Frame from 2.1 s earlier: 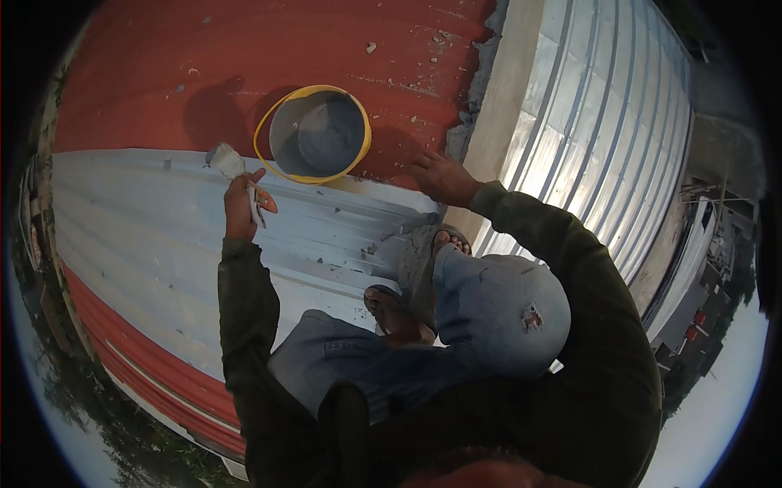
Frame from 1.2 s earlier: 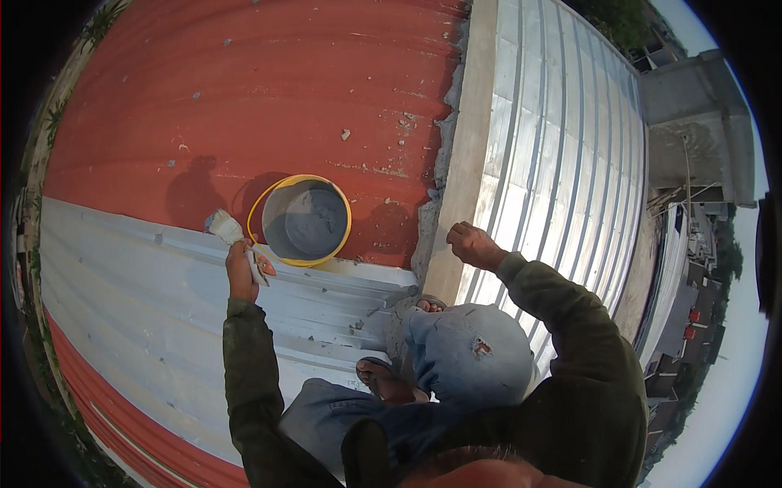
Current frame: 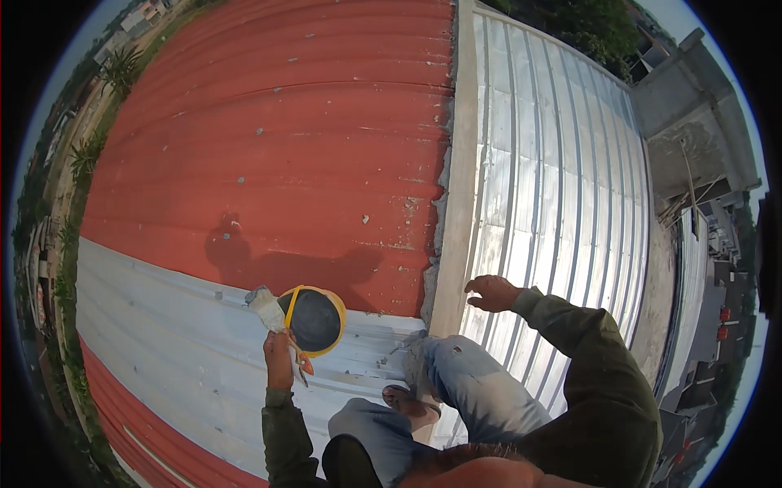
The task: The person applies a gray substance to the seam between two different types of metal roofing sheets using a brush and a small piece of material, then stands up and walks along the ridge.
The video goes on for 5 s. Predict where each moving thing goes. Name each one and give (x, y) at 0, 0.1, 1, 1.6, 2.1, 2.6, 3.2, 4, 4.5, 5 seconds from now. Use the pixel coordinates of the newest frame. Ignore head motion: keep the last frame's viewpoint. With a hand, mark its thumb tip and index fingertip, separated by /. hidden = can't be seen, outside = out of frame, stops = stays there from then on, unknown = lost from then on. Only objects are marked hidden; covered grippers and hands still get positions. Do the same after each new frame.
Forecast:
yellow bucket of gray sealant: (310, 321) (303, 333) outside outside outside (274, 486) (269, 481) (267, 450) (279, 402) (310, 332)
paintbrush: (269, 312) (258, 328) outside outside outside outside outside (142, 453) (163, 404) (186, 341)
small strip of white mesh material: (298, 362) (291, 382) outside outside outside outside outside outside (234, 461) (258, 410)
left hand: (283, 331)/(290, 335) (275, 349)/(282, 353) outside outside outside outside outside (165, 461)/(191, 475) (189, 414)/(210, 419) (213, 354)/(234, 365)
right hand: (468, 301)/(465, 291) (487, 307)/(485, 297) (571, 369)/(564, 373) (583, 386)/(577, 389) (590, 377)/(583, 378) (593, 370)/(586, 371) (599, 371)/(590, 373) (610, 374)/(602, 373) (647, 354)/(640, 353) (662, 305)/(654, 308)

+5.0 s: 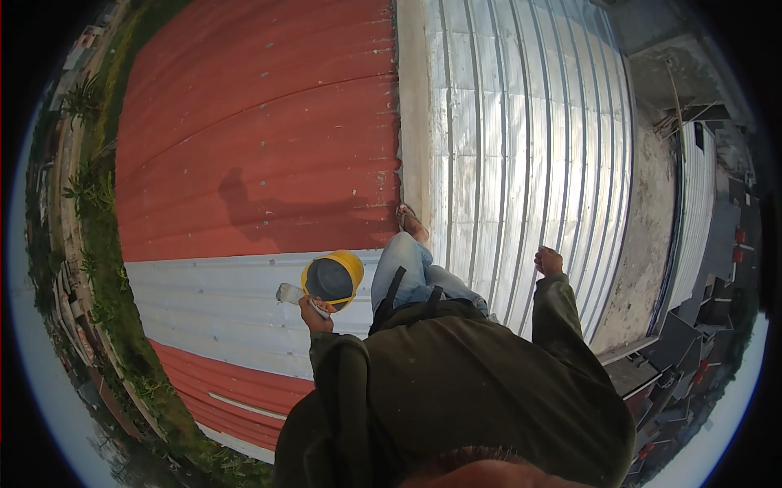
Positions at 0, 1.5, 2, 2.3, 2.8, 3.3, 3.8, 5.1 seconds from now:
yellow bucket of gray sealant: (331, 279) (323, 204) (313, 181) (309, 157) (314, 119) (319, 72) (317, 37) outside
paintbrush: (293, 295) (279, 222) (266, 194) (262, 171) (268, 123) (277, 80) (276, 37) outside
small strip of white mesh material: (320, 309) (310, 242) (295, 212) (290, 191) (293, 139) (302, 93) (295, 49) outside
left hand: (303, 296)/(310, 297) (291, 228)/(298, 228) (278, 195)/(285, 197) (273, 173)/(280, 176) (280, 125)/(286, 128) (288, 81)/(293, 84) (285, 38)/(290, 41) outside
right hand: (539, 247)/(535, 247) (505, 161)/(502, 164) (516, 166)/(513, 169) (525, 149)/(521, 152) (522, 113)/(518, 117) (525, 71)/(522, 75) (502, 59)/(500, 63) outside

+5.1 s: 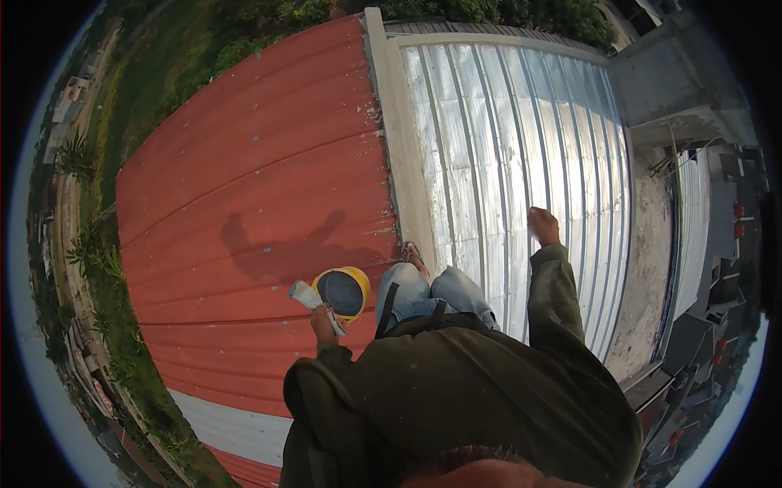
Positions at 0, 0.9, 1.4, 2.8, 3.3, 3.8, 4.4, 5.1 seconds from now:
yellow bucket of gray sealant: (342, 293) (406, 121) (403, 83) (391, 10) (388, 14) (387, 15) (388, 17) (376, 20)
paintbrush: (308, 296) (378, 113) (436, 54) outside outside outside outside outside
small strip of white mesh material: (335, 322) (387, 165) (409, 116) (340, 145) (355, 118) hidden hidden hidden
left hand: (322, 304)/(327, 305) (393, 131)/(395, 135) (417, 80)/(412, 91) (349, 137)/(340, 142) (363, 117)/(363, 115) (368, 101)/(373, 111) (365, 94)/(375, 102) (377, 102)/(377, 107)
right hand: (531, 212)/(530, 211) (389, 152)/(383, 144) (429, 81)/(426, 76) outside outside outside outside outside

